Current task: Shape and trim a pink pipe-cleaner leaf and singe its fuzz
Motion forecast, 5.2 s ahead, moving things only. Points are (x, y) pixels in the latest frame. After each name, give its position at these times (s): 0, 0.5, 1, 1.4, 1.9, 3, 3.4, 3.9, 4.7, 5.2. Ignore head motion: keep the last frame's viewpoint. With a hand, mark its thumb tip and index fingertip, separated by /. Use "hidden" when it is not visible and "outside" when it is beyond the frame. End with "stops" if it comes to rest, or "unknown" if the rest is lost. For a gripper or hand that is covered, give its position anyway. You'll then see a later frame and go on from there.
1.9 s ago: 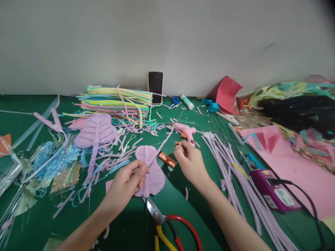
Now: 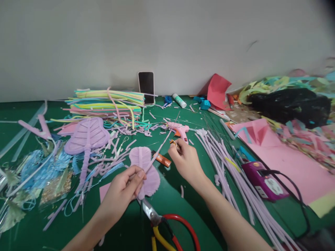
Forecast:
pale pink pipe cleaner: (152, 162) (154, 165) (150, 162) (151, 165) (150, 170) (145, 160) (145, 160) (144, 164) (147, 164) (147, 164)
gold-topped printed lighter: (174, 145) (181, 140) (170, 150) (185, 146) (172, 160) (158, 158) (158, 157) (158, 158) (171, 148) (165, 153)
left hand: (147, 169)/(145, 183) (148, 173)/(146, 187) (146, 170)/(143, 184) (147, 172)/(145, 186) (151, 176)/(149, 180) (142, 165)/(141, 173) (141, 165)/(141, 176) (142, 164)/(139, 179) stops
right hand: (170, 145)/(174, 154) (178, 141)/(182, 150) (165, 150)/(173, 157) (167, 144)/(165, 145) (149, 164)/(155, 166) (156, 161)/(158, 168) (155, 159)/(157, 166) (156, 160)/(158, 166) (167, 148)/(169, 157) (162, 154)/(166, 162)

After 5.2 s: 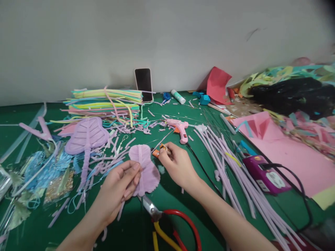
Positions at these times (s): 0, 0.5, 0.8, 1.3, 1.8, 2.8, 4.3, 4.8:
gold-topped printed lighter: (164, 150) (166, 149) (171, 143) (178, 137) (180, 143) (178, 148) (167, 153) (166, 152)
left hand: (143, 162)/(139, 177) (144, 163)/(139, 178) (144, 163)/(140, 177) (143, 164)/(141, 178) (146, 168)/(143, 178) (149, 173)/(147, 179) (140, 173)/(141, 178) (140, 174)/(141, 179)
right hand: (161, 151)/(165, 158) (162, 150)/(166, 157) (168, 144)/(172, 153) (174, 138)/(175, 147) (162, 142)/(162, 146) (158, 146)/(159, 151) (167, 151)/(170, 160) (167, 152)/(168, 161)

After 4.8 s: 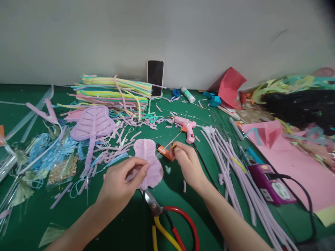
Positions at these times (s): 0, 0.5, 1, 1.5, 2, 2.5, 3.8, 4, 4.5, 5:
pale pink pipe cleaner: (154, 160) (153, 159) (153, 159) (153, 159) (153, 159) (153, 159) (154, 160) (153, 159) (149, 153) (141, 141)
gold-topped printed lighter: (174, 149) (174, 148) (174, 148) (174, 148) (174, 148) (173, 148) (176, 154) (176, 154) (179, 156) (158, 172)
left hand: (145, 167)/(146, 172) (144, 166)/(145, 171) (144, 165)/(147, 170) (144, 166)/(146, 171) (144, 166)/(147, 171) (144, 165)/(146, 170) (145, 165)/(146, 171) (144, 164)/(145, 169) (144, 162)/(142, 166) (151, 165)/(144, 171)
right hand: (175, 149)/(175, 158) (175, 147)/(176, 159) (175, 149)/(177, 158) (173, 148)/(175, 158) (174, 148)/(178, 158) (173, 148)/(177, 158) (174, 147)/(172, 157) (173, 145)/(172, 156) (180, 139)/(184, 167) (157, 153)/(157, 185)

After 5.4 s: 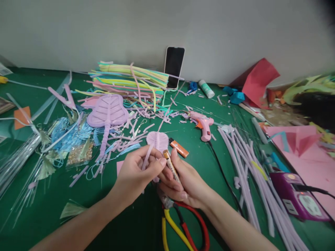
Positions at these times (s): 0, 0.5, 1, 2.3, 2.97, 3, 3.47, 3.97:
left hand: (168, 159)/(164, 165) (168, 158)/(164, 163) (169, 159)/(165, 164) (172, 158)/(162, 160) (171, 160)/(162, 160) (171, 160)/(162, 161) (170, 160)/(163, 158) (172, 163)/(165, 161)
right hand: (171, 147)/(168, 177) (170, 146)/(168, 177) (168, 148)/(168, 178) (170, 153)/(167, 154) (170, 156)/(167, 159) (170, 157)/(167, 159) (170, 157)/(173, 156) (167, 162)/(173, 161)

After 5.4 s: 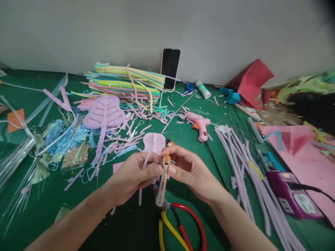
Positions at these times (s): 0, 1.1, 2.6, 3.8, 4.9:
pale pink pipe cleaner: (160, 135) (159, 143) (161, 148) (162, 149) (163, 150)
gold-topped printed lighter: (163, 181) (189, 150) (183, 149) (188, 144) (190, 141)
left hand: (167, 162)/(163, 167) (153, 150)/(150, 158) (149, 154)/(153, 155) (150, 157)/(154, 158) (151, 159)/(156, 159)
right hand: (167, 165)/(164, 155) (188, 139)/(179, 154) (183, 148)/(187, 159) (189, 143)/(191, 153) (190, 141)/(192, 152)

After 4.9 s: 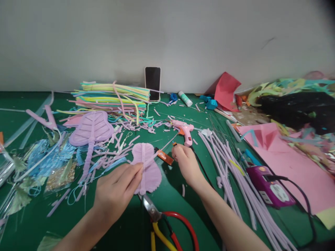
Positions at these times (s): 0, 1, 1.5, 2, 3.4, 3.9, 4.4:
pale pink pipe cleaner: (150, 160) (150, 160) (149, 159) (149, 159) (144, 151) (149, 157) (150, 156)
gold-topped printed lighter: (174, 149) (171, 149) (165, 156) (160, 161) (168, 159) (163, 161) (160, 161)
right hand: (174, 149)/(178, 158) (171, 151)/(176, 160) (164, 158)/(170, 166) (159, 163)/(164, 171) (166, 147)/(163, 163) (163, 157)/(167, 169) (160, 157)/(164, 168)

